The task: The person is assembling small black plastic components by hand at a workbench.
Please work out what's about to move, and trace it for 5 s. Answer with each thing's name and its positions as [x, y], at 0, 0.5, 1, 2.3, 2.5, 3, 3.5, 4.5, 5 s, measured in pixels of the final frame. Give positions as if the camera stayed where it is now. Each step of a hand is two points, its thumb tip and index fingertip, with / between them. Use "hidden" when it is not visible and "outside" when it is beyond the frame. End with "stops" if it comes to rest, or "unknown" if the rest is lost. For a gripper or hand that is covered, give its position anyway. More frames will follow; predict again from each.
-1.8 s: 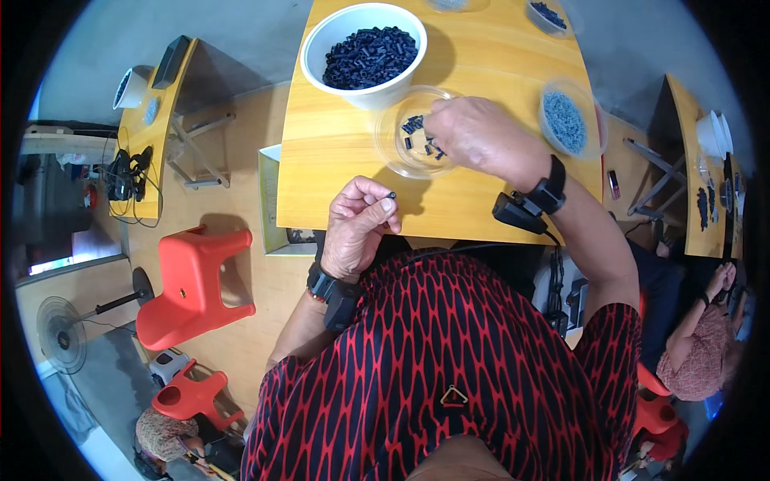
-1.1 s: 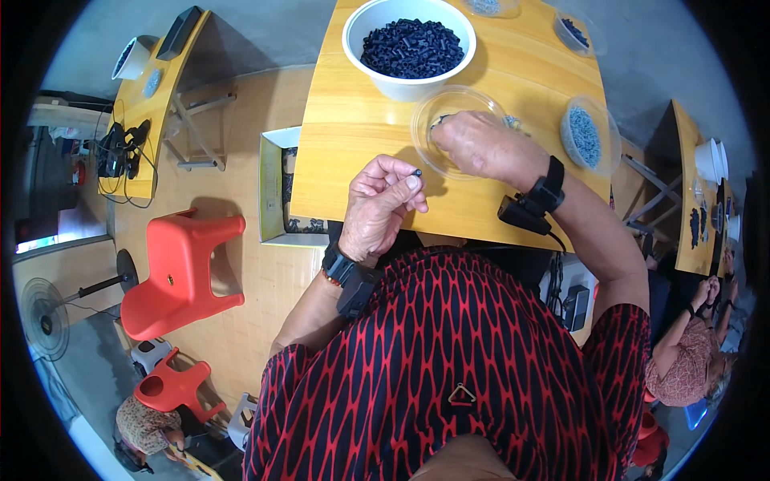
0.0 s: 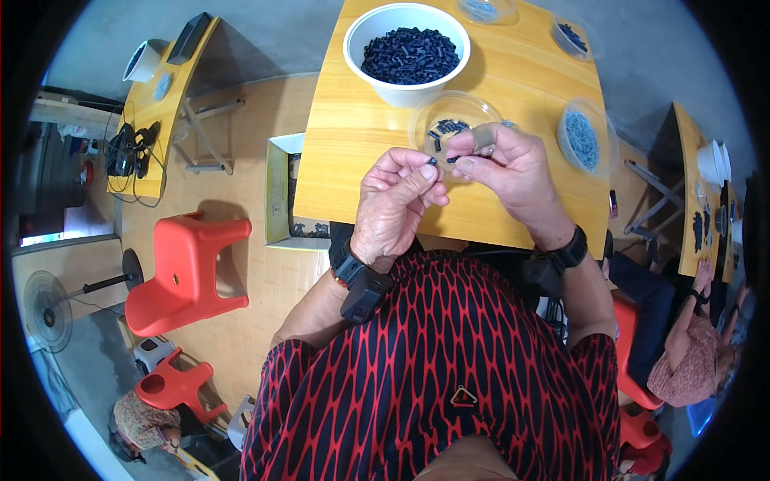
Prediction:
small black plastic housing: [432, 162] [438, 167] [439, 170] [445, 174] [447, 176] [455, 186] [454, 185] [453, 182] [452, 200]
small black plastic insert: [452, 160] [451, 163] [446, 169] [450, 169] [451, 170] [458, 185] [458, 182] [457, 178] hidden
left hand: [422, 167]/[425, 162] [429, 172]/[431, 166] [433, 177]/[432, 169] [431, 177]/[437, 172] [435, 182]/[441, 177] [443, 189]/[448, 186] [438, 194]/[440, 193] [443, 185]/[453, 184] [438, 196]/[446, 197]
right hand: [463, 161]/[457, 149] [464, 161]/[462, 148] [461, 161]/[457, 153] [459, 184]/[462, 168] [455, 195]/[470, 179] [456, 206]/[468, 185] [449, 215]/[461, 201] [465, 200]/[468, 181] [451, 217]/[460, 203]

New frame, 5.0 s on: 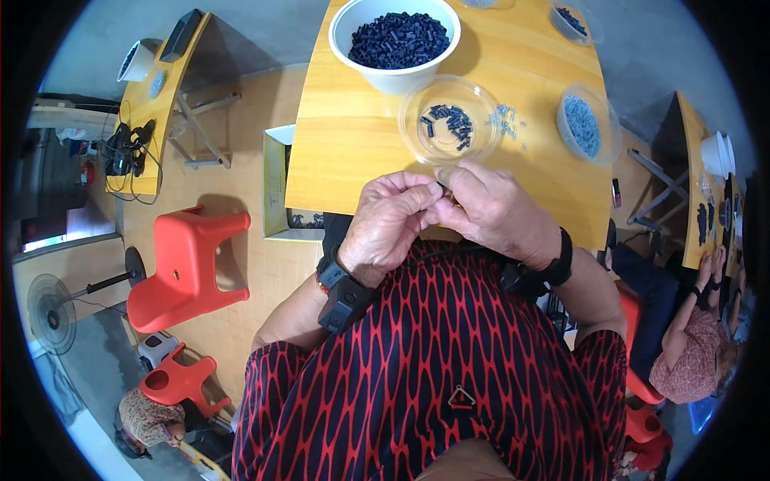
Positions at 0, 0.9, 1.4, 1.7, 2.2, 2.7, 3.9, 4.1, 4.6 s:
small black plastic housing: hidden hidden hidden hidden [443, 153] [460, 215] [455, 193] stops
left hand: [430, 185]/[438, 187] [265, 166]/[261, 164] [264, 177]/[258, 177] [269, 167]/[259, 164] [407, 160]/[409, 147] [455, 213]/[463, 206] [450, 193]/[449, 188] [450, 193]/[449, 187] [451, 198]/[447, 195]
right hand: [443, 207]/[452, 193] [453, 123]/[458, 123] [449, 133]/[454, 128] [454, 128]/[455, 126] [463, 156]/[469, 147] [529, 169]/[534, 168] [476, 196]/[472, 187] [475, 195]/[472, 183] [474, 198]/[480, 193]

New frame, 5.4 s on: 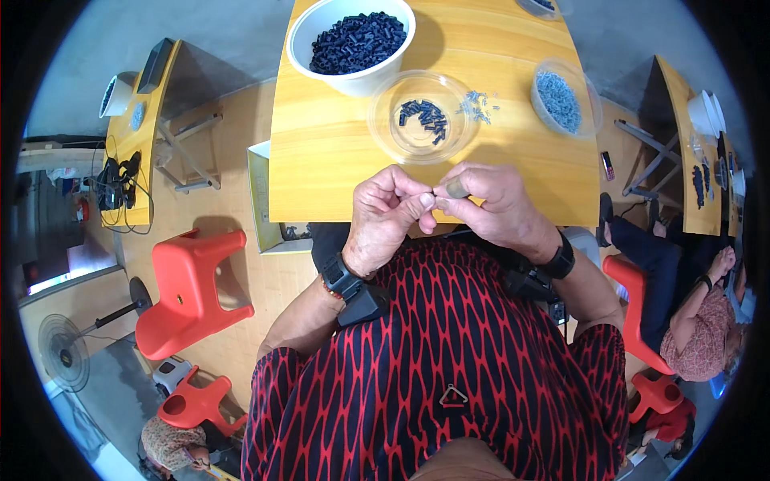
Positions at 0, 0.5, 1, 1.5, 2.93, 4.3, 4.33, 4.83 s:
small black plastic housing: [432, 192] [393, 174] [384, 172] [388, 177] [420, 182] hidden hidden hidden
left hand: [427, 195]/[423, 193] [391, 178]/[393, 168] [381, 175]/[383, 168] [382, 179]/[385, 172] [418, 185]/[419, 180] [407, 186]/[410, 193] [407, 187]/[409, 194] [248, 194]/[250, 189]
right hand: [444, 199]/[455, 200] [454, 119]/[458, 117] [422, 116]/[420, 113] [425, 146]/[423, 144] [432, 180]/[428, 177] [422, 206]/[422, 187] [422, 207]/[421, 188] [471, 116]/[466, 106]

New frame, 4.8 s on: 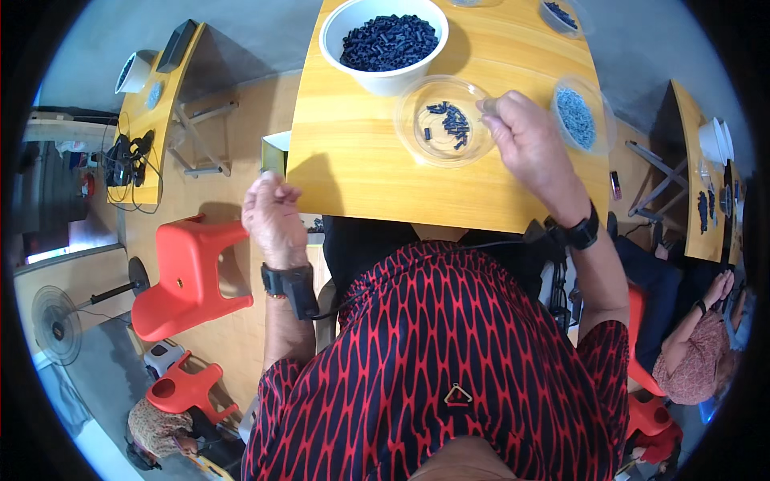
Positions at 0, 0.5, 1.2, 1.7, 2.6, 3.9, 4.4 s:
small black plastic housing: hidden hidden [452, 155] [454, 176] [457, 206] stops
left hand: [264, 180]/[266, 175] [262, 192]/[252, 190] [417, 173]/[416, 154] [453, 185]/[449, 176] [456, 211]/[458, 204] [452, 207]/[454, 200] [453, 205]/[454, 200]
right hand: [491, 123]/[487, 113] [441, 134]/[441, 129] [462, 161]/[459, 151] [462, 195]/[460, 198] [525, 122]/[523, 118] [521, 137]/[520, 134] [519, 126]/[520, 123]

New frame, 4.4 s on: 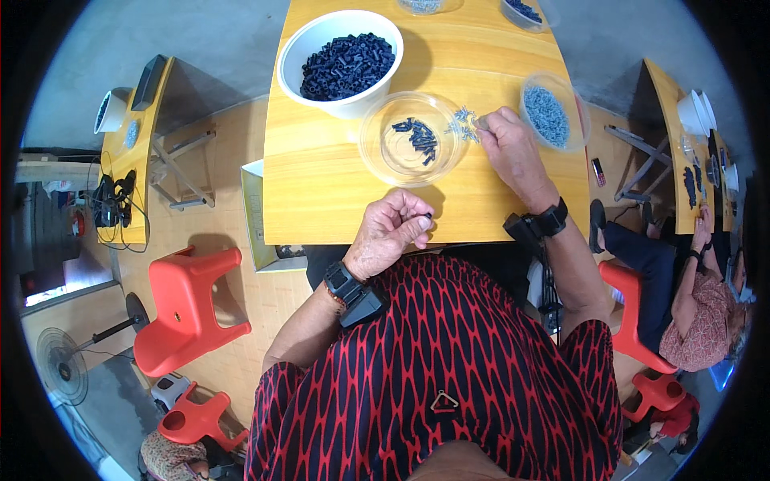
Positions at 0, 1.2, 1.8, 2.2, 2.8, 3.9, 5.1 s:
small black plastic housing: [428, 215] [429, 217] [428, 207] [421, 206] [424, 206] [395, 193] [414, 195]
tiny metal spring: hidden hidden [451, 197] [425, 204] hidden hidden hidden
left hand: [427, 219]/[427, 213] [428, 221]/[429, 214] [423, 211]/[424, 204] [415, 209]/[417, 204] [418, 209]/[418, 204] [393, 197]/[391, 192] [408, 199]/[409, 192]
right hand: [486, 131]/[487, 127] [480, 113]/[485, 111] [460, 199]/[454, 189] [436, 201]/[427, 193] [436, 208]/[426, 199] [433, 152]/[438, 151] [426, 189]/[417, 177]

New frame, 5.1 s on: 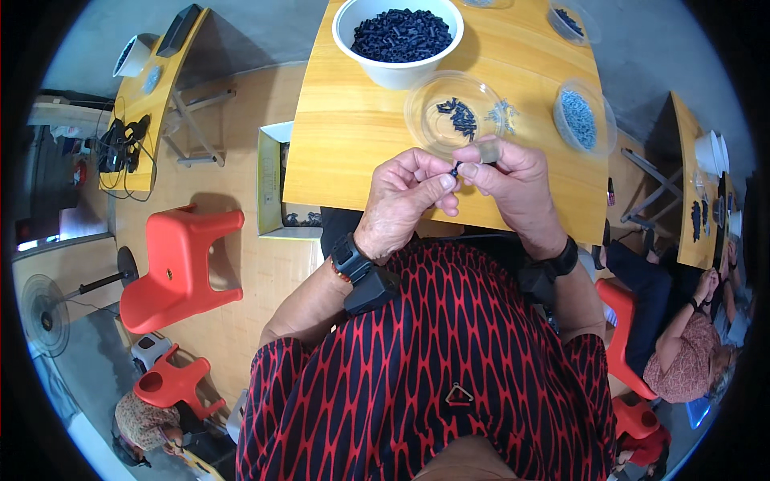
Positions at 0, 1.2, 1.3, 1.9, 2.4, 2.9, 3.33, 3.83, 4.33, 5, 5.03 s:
small black plastic housing: [454, 173] [457, 178] [456, 177] [456, 173] [453, 196] hidden hidden hidden hidden hidden hidden
left hand: [446, 177]/[448, 170] [452, 180]/[454, 173] [451, 179]/[453, 174] [447, 178]/[455, 174] [444, 194]/[448, 197] [383, 167]/[386, 165] [262, 169]/[254, 169] [276, 157]/[259, 153] [343, 150]/[327, 134] [461, 197]/[459, 195] [460, 198]/[460, 196]
right hand: [467, 169]/[459, 156] [472, 172]/[465, 165] [470, 173]/[465, 169] [468, 185]/[468, 170] [445, 215]/[458, 199] [450, 173]/[457, 163] [479, 125]/[484, 126] [477, 125]/[483, 126] [457, 123]/[461, 118] [492, 188]/[492, 182] [502, 175]/[502, 170]

